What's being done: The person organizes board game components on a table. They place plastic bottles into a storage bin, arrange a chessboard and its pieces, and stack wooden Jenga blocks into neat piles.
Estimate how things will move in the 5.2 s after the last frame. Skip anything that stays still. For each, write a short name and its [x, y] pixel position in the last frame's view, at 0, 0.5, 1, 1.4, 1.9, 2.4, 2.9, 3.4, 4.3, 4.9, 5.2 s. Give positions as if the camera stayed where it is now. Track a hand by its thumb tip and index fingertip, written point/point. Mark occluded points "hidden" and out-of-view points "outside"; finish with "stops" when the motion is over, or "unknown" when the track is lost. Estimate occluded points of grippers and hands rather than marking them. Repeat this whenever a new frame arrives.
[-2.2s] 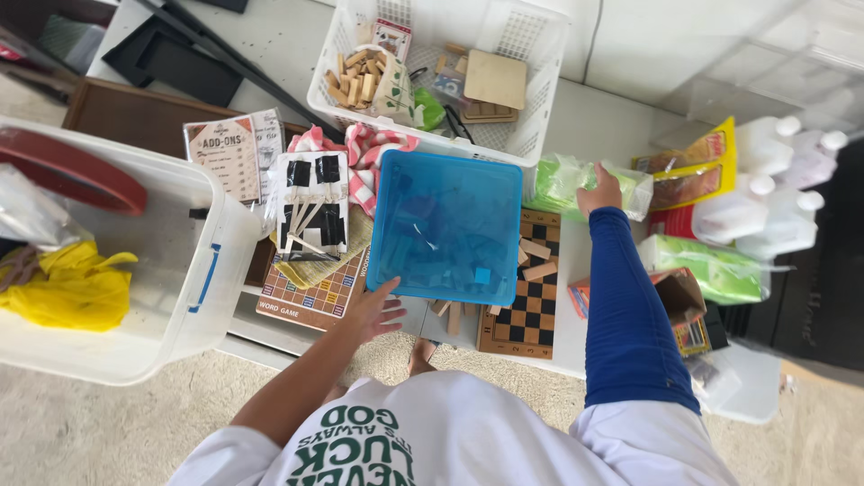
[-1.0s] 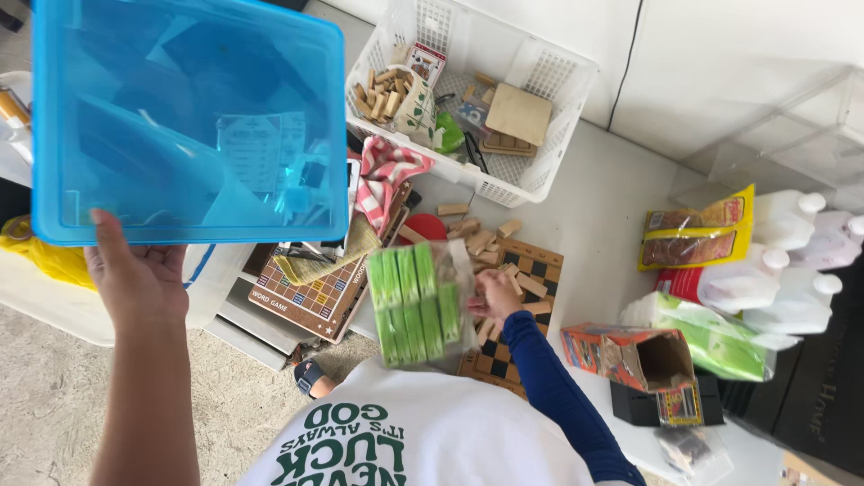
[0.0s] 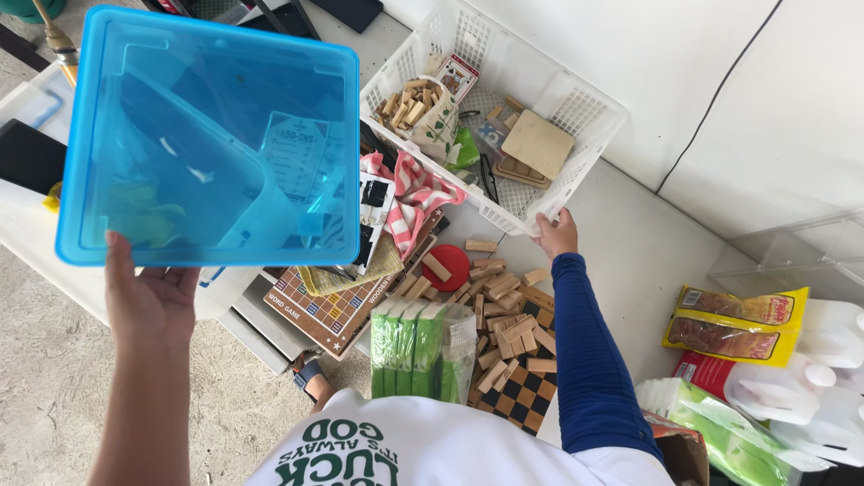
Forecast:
translucent blue plastic lid: [213, 138] [345, 198] [396, 199] [393, 217] [400, 259] stops
green tissue pack in clear wrap: [421, 351] [421, 351] [421, 351] [421, 351] [489, 403] [350, 135] [284, 140] stops
large clear storage bin: [81, 216] [81, 216] [81, 216] [81, 216] [81, 216] [81, 216] outside [68, 195] [431, 362] [798, 438] [764, 376]
left hand: [105, 236]/[135, 223] [248, 215]/[263, 216] [330, 207]/[332, 212] [281, 292]/[298, 293] [280, 349]/[299, 346] [152, 388]/[178, 372] [51, 139]/[34, 129] [110, 105]/[100, 120] outside/[219, 18] [638, 122]/[602, 164] [628, 104]/[599, 159]
right hand: [539, 217]/[546, 210] [475, 257]/[475, 242] [448, 250]/[447, 246] [449, 301]/[493, 261] [540, 359]/[529, 366] [404, 126]/[408, 112] [341, 282]/[351, 287] [328, 273]/[345, 279] [739, 451]/[757, 444] outside [863, 440]/[860, 445]

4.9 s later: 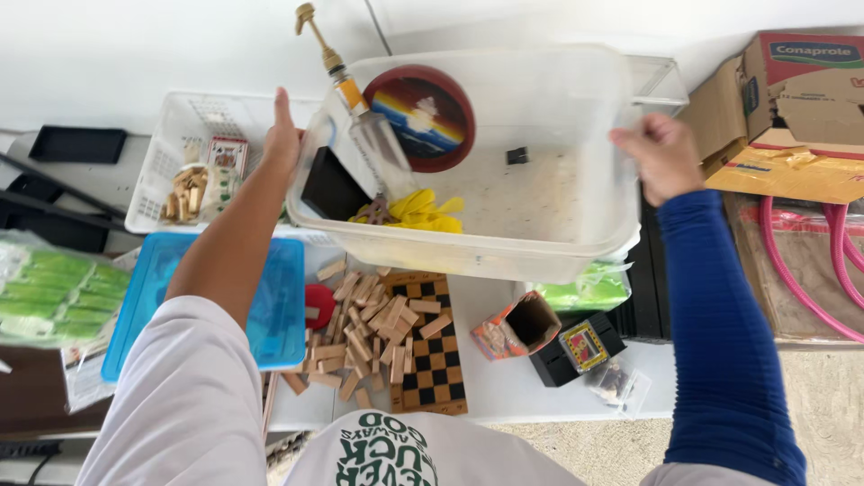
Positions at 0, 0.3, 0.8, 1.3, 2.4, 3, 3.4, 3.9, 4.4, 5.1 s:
large clear storage bin: [466, 165] [447, 159] [448, 161] [434, 166] [441, 217] stops
white jug with green label: [594, 205] [594, 205] [594, 205] [594, 205] [594, 205] [632, 297] [659, 213] [514, 204] [527, 196] [527, 196]
white jug with red label: [520, 185] [520, 185] [520, 185] [520, 185] [520, 185] [520, 185] [520, 185] [520, 185] [574, 306] [563, 248]
left hand: [278, 93]/[312, 135] [264, 88]/[303, 134] [289, 102]/[296, 125] [312, 115]/[305, 152] [348, 171]/[347, 168] [414, 295]/[395, 304] [435, 283]/[415, 250] [442, 287]/[423, 248] [440, 289]/[423, 252] [452, 291]/[437, 262]
right hand: [613, 135]/[625, 139] [578, 148]/[586, 154] [577, 151]/[595, 160] [548, 162]/[565, 167] [625, 202]/[641, 202] [654, 281]/[673, 275] [683, 210]/[718, 179] [516, 203]/[513, 189] [581, 304]/[606, 299] [627, 231]/[642, 228]

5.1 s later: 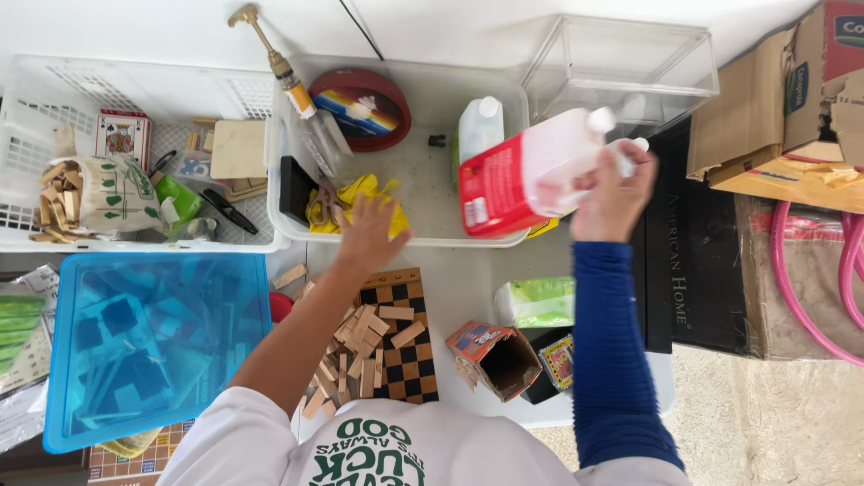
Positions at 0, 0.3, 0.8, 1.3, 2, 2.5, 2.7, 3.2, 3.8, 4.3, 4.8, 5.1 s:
white jug with red label: [533, 173] [517, 174] [483, 194] [489, 174] stops
white jug with yellow label: [577, 161] [577, 161] [575, 163] [638, 108] [451, 132] [453, 116] [441, 121] [438, 163] [454, 152] [448, 126] [441, 128] [426, 125]
white jug with purple label: [632, 151] [632, 151] [632, 151] [632, 151] [632, 151] [632, 151] [632, 151] [632, 151] [632, 151] [632, 151] [632, 151] [606, 164]
small black binder clip: [436, 140] [436, 140] [436, 140] [436, 140] [436, 140] [436, 140] [436, 140] [436, 140] [433, 106] [401, 122] [386, 137] [386, 137]
left hand: [416, 231]/[398, 199] [487, 196]/[476, 190] [458, 165]/[458, 186] [455, 126]/[488, 143] [423, 127]/[430, 149] [427, 98]/[427, 113] [421, 86]/[426, 97] [432, 122]/[430, 125] [425, 138]/[431, 128] [412, 157]/[415, 130] [441, 178]/[435, 165] [426, 173]/[415, 165]
right hand: [609, 146]/[627, 141] [532, 159]/[550, 147] [569, 179]/[590, 182] [660, 108]/[679, 121] [444, 132]/[458, 136] [648, 135]/[680, 123] [584, 155]/[594, 151] [436, 165]/[458, 116] [460, 149]/[483, 120] [457, 130]/[473, 105] [542, 142]/[577, 111] [615, 165]/[630, 175]

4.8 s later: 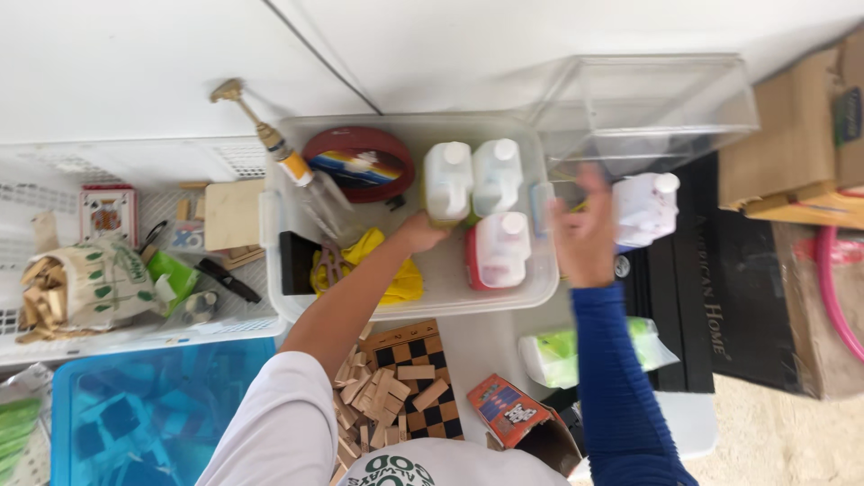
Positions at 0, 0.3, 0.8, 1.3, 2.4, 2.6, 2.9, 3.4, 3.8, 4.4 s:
green tissue pack in clear wrap: [587, 352] [587, 352] [587, 352] [587, 352] [587, 352] [587, 352] [587, 352] [569, 377] [558, 399] [382, 224]
white jug with yellow label: [447, 182] [430, 184] [428, 204] stops
white jug with purple label: [643, 211] [621, 215] [610, 229] [449, 257] [440, 284] stops
yellow snack packet: [581, 238] [581, 238] [581, 238] [581, 238] [583, 240] [576, 227] [457, 275] [390, 253] [392, 274] [392, 274]
left hand: [451, 233]/[443, 217] [434, 232]/[423, 220] [449, 244]/[444, 223] [419, 249]/[432, 267] [361, 290]/[376, 286] [446, 350]/[421, 298] [442, 320]/[410, 265] [409, 296]/[396, 281] [357, 307]/[351, 288] [242, 339]/[231, 321]
right hand: [557, 210]/[593, 177] [631, 216]/[648, 224] [712, 195]/[704, 203] [437, 282]/[456, 275] [607, 249]/[614, 259] [585, 264]/[597, 278] [454, 300]/[459, 292] [588, 397]/[577, 352] [581, 349]/[578, 342] [449, 205]/[451, 205]

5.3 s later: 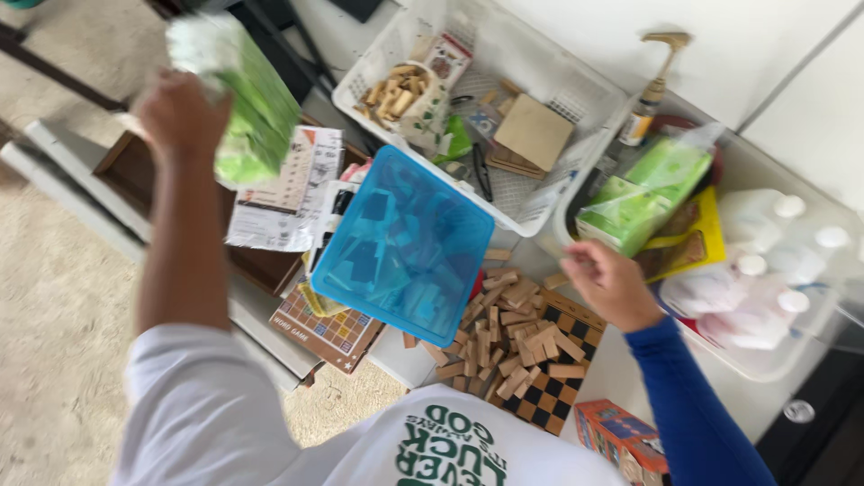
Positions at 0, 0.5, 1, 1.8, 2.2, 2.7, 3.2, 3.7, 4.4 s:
translucent blue plastic lid: [402, 247] [402, 247] [402, 247] [468, 161] [820, 208] [771, 203] [732, 255] stops
green tissue pack in clear wrap: [240, 97] [785, 167] [698, 194] [628, 232] stops
orange Jenga box: [621, 440] [621, 440] [621, 440] [621, 440] [621, 440] [621, 440] [621, 440] [611, 423] [640, 376]
black card shuffler with UNO cards: outside outside outside outside outside outside outside outside [692, 396]
left hand: [234, 90]/[182, 102] [622, 253]/[616, 246] [407, 219]/[381, 194] [347, 159]/[340, 115] [687, 139]/[685, 120] [714, 173]/[700, 143] [580, 376]/[593, 328] [586, 446]/[602, 388] [625, 409]/[643, 354]
right hand: [566, 264]/[569, 248] [684, 220]/[691, 210] [705, 217]/[722, 203] [706, 285]/[725, 238] outside [815, 295]/[778, 284] [642, 470]/[653, 415] [597, 478]/[639, 427] [655, 412]/[707, 373]

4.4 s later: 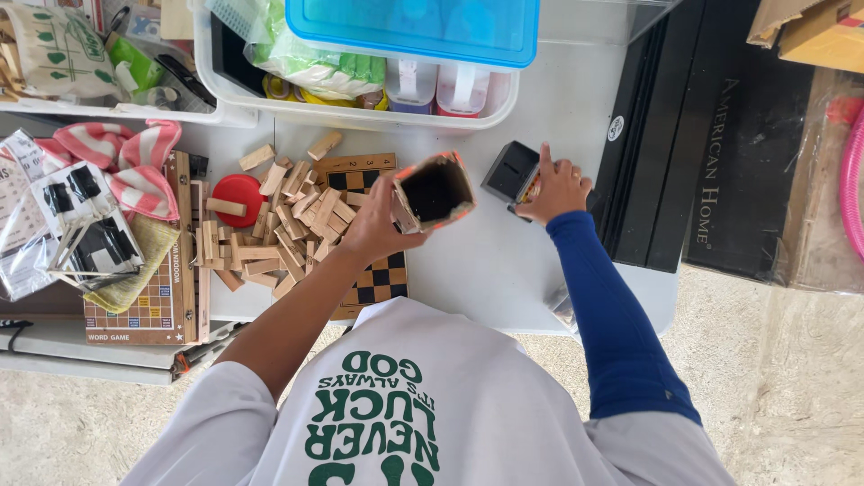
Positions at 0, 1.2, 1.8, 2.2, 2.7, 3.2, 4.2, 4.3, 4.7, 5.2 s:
orange Jenga box: [429, 193] [448, 180] stops
black card shuffler with UNO cards: [524, 180] [544, 180] stops
small clear case of chess pieces: [564, 311] [563, 288] [472, 266] [463, 260] [529, 285] [557, 286] [553, 274] stops
small clear case of checkers pieces: hidden hidden [490, 280] [483, 280] [575, 305] [604, 312] [571, 279] stops
folding wooden chessboard: [360, 232] [360, 232] [360, 232] [360, 232] [360, 232] [360, 232] [373, 225] [368, 222] [335, 228] [326, 212]
pile of wooden Jenga blocks: [281, 227] [281, 227] [281, 227] [281, 227] [281, 227] [281, 227] [281, 227] [281, 227] [260, 208] [266, 199]
left hand: [428, 233]/[409, 171] [412, 254]/[396, 209] [478, 282]/[463, 233] [472, 269]/[442, 232] [513, 276]/[509, 262] [540, 285]/[529, 266] [335, 279]/[342, 275] [353, 292]/[354, 270] [356, 298]/[371, 259] [338, 270]/[330, 227]
right hand: [519, 214]/[546, 147] [540, 295]/[601, 268] [478, 288]/[498, 255] [474, 302]/[503, 258] [561, 318]/[595, 299] [590, 325]/[623, 316] [404, 264]/[433, 249] [391, 263]/[427, 247] [379, 261]/[409, 249] [382, 248]/[410, 231]

